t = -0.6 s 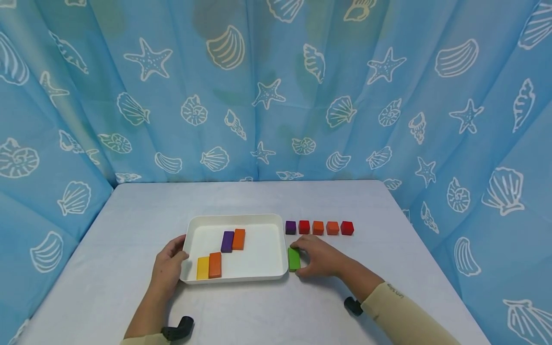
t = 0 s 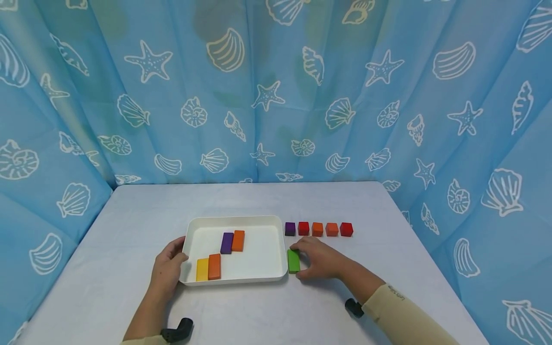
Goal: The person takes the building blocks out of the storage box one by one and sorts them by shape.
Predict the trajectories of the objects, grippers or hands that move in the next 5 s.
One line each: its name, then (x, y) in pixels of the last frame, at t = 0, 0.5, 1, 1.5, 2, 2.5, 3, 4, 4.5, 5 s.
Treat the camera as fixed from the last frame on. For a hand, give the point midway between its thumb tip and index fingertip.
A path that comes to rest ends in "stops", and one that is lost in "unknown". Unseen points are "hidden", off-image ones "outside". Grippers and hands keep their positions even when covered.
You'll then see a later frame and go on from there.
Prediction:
orange rectangular block: (238, 241) (238, 241) (238, 241) (238, 241) (238, 241) (241, 243) (270, 248) (308, 260) stops
right hand: (296, 259) (290, 248) (254, 237) (240, 239) (245, 241) (246, 243) (273, 247) (310, 258) (310, 259) (292, 246)

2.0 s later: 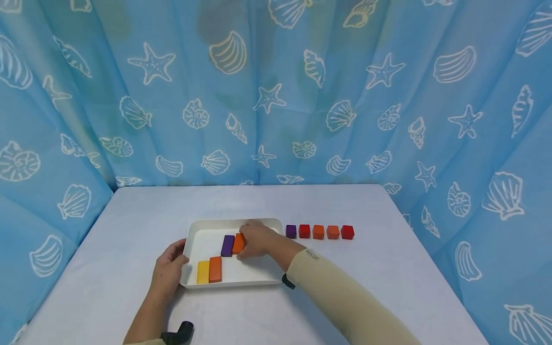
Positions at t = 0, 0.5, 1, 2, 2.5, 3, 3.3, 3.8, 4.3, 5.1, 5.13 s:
orange rectangular block: (239, 243) (242, 245) (272, 250) (310, 262) stops
right hand: (246, 244) (247, 245) (275, 249) (311, 261) (312, 262) (293, 248) (269, 244) (238, 243) (233, 244) (237, 243) (238, 243)

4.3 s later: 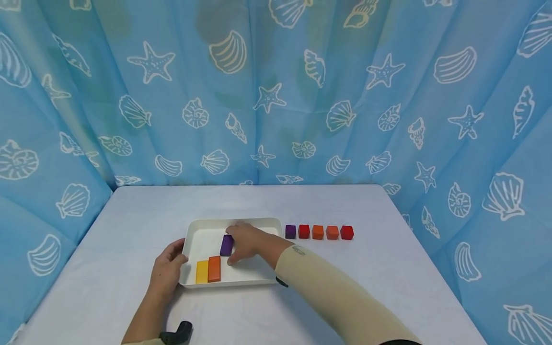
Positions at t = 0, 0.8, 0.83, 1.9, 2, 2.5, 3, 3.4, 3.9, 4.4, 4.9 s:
purple rectangular block: (227, 245) (229, 243) (231, 242) (299, 249) (304, 250) (325, 259) stops
right hand: (233, 244) (236, 243) (237, 243) (301, 250) (306, 252) (324, 260) (325, 262) (325, 261) (313, 255) (280, 250) (245, 256)

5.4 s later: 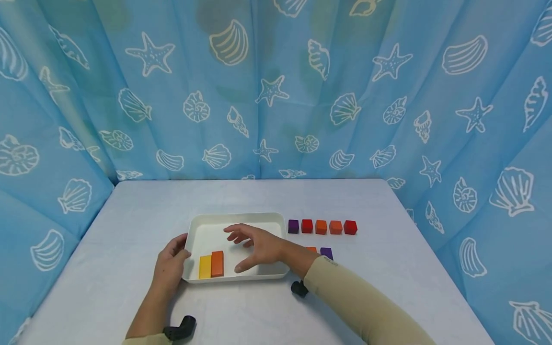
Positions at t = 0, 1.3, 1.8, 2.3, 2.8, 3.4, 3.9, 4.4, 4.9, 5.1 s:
orange rectangular block: (217, 264) (218, 265) (215, 266) (207, 265) (207, 263) (212, 262) (214, 263) (228, 259) (284, 247) (311, 248)
right hand: (236, 246) (227, 261) (226, 256) (224, 251) (214, 260) (215, 259) (219, 261) (231, 258) (281, 244) (306, 245)

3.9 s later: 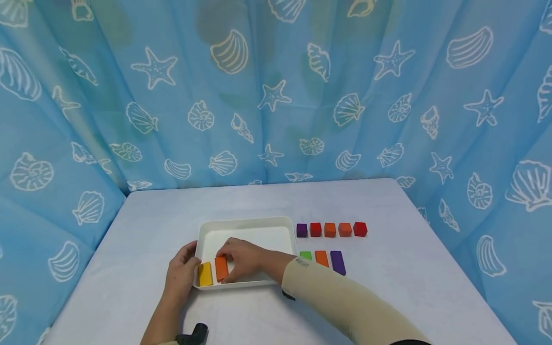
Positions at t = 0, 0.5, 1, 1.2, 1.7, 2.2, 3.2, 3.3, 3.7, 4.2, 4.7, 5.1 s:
orange rectangular block: (222, 268) (235, 265) (291, 251) (318, 252) (355, 254) (358, 258) (352, 260) stops
right hand: (227, 266) (239, 264) (289, 248) (314, 249) (351, 251) (353, 255) (349, 250) (344, 249) (306, 249) (244, 257) (221, 260) (223, 260)

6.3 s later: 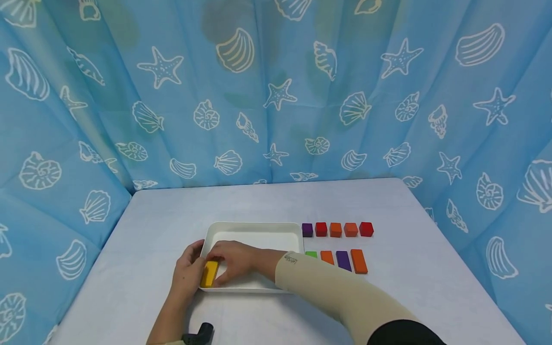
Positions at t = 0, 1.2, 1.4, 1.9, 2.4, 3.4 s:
yellow rectangular block: (210, 273) (217, 265) (228, 256) (265, 244) (332, 247) (377, 261)
right hand: (217, 268) (226, 262) (235, 254) (270, 243) (333, 247) (376, 259)

